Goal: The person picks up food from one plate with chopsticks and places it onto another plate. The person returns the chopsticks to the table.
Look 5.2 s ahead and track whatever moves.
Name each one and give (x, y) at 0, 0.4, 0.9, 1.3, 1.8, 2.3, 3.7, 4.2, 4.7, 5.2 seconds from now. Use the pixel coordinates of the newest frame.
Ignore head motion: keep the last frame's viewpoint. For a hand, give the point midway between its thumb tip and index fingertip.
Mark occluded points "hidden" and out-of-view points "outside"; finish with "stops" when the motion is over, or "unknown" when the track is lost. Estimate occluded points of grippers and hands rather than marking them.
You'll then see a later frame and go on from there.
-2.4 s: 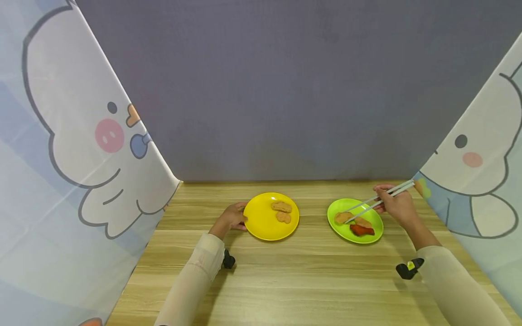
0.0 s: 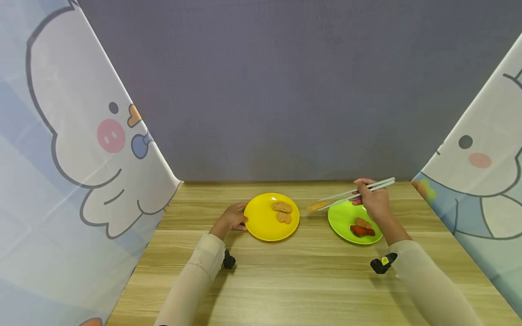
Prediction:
white chopsticks: (354, 193) (345, 192) (333, 191) (325, 191) (315, 191) (308, 191) (313, 192) (326, 192) (336, 193) (352, 195)
tan toy chicken wing: (317, 206) (308, 205) (297, 202) (290, 202) (282, 200) (276, 201) (269, 209) stops
right hand: (359, 184) (349, 183) (337, 181) (330, 182) (320, 181) (312, 182) (317, 184) (329, 184) (339, 184) (354, 187)

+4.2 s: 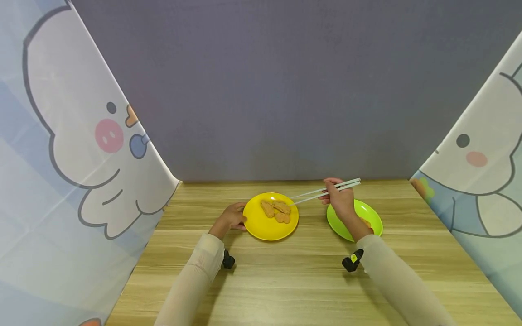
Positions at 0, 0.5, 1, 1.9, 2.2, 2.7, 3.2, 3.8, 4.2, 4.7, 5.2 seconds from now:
white chopsticks: (325, 191) (334, 192) (350, 194) (374, 201) (383, 205) (396, 207) (406, 209) (404, 210) (402, 210) (399, 207) (394, 203)
tan toy chicken nugget: (367, 224) (367, 224) (367, 224) (367, 224) (367, 224) (367, 224) (367, 224) (361, 220) (360, 218) (356, 214) (351, 210)
right hand: (328, 183) (338, 183) (352, 186) (377, 192) (388, 195) (402, 197) (412, 201) (409, 201) (409, 201) (405, 198) (399, 194)

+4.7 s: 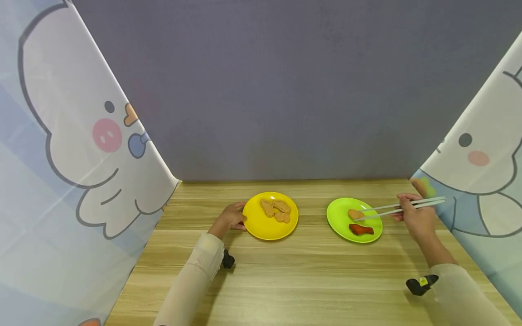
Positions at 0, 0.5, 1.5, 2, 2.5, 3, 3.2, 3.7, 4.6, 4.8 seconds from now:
white chopsticks: (400, 207) (394, 203) (371, 196) (360, 195) (345, 192) (335, 192) (331, 192) (321, 192) (301, 195) (296, 197)
tan toy chicken nugget: (356, 215) (351, 210) (331, 204) (322, 204) (309, 202) (299, 203) (296, 204) (287, 205) (270, 208) (266, 209)
right hand: (405, 198) (399, 194) (375, 188) (364, 186) (348, 183) (338, 183) (334, 183) (323, 184) (302, 186) (298, 188)

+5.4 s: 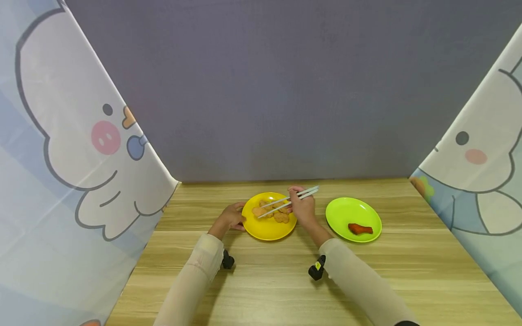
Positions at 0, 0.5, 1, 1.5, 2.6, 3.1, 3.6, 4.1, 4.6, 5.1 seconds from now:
white chopsticks: (289, 200) (284, 202) (281, 203) (284, 201) (334, 191) (346, 194) (359, 195) (368, 199) (379, 203) (396, 208)
right hand: (289, 192) (284, 193) (280, 194) (284, 192) (334, 181) (346, 184) (359, 185) (370, 189) (381, 193) (399, 198)

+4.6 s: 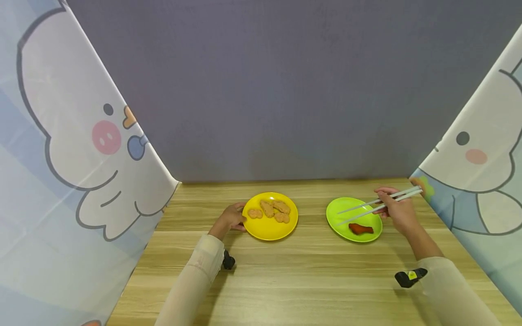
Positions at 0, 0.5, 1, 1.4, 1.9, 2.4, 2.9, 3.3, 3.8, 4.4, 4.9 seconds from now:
white chopsticks: (380, 203) (397, 208) (402, 214) (404, 214) (404, 215) (400, 212) (401, 210) (403, 211) (402, 211) (401, 212) (396, 213)
red-brown toy drumstick: (360, 229) (360, 229) (359, 229) (358, 227) (357, 226) (350, 222) (348, 227) (348, 227) (348, 227) (350, 221) (348, 219)
right hand: (382, 193) (399, 198) (404, 204) (408, 206) (408, 206) (405, 202) (406, 198) (408, 200) (407, 200) (407, 201) (401, 204)

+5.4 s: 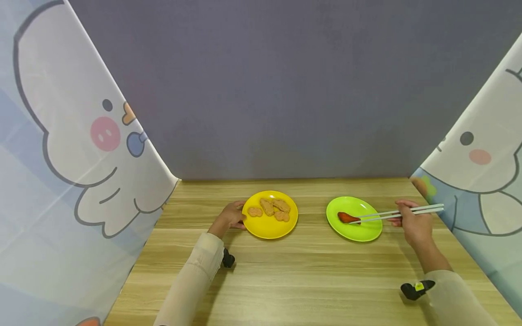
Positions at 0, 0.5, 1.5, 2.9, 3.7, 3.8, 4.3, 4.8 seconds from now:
white chopsticks: (398, 214) (396, 212) (366, 202) (321, 206) (308, 215) (308, 215) (310, 213) (318, 204)
red-brown toy drumstick: (347, 218) (344, 215) (319, 209) (280, 216) (269, 226) stops
right hand: (404, 204) (404, 202) (371, 194) (325, 197) (311, 207) (311, 207) (311, 205) (321, 196)

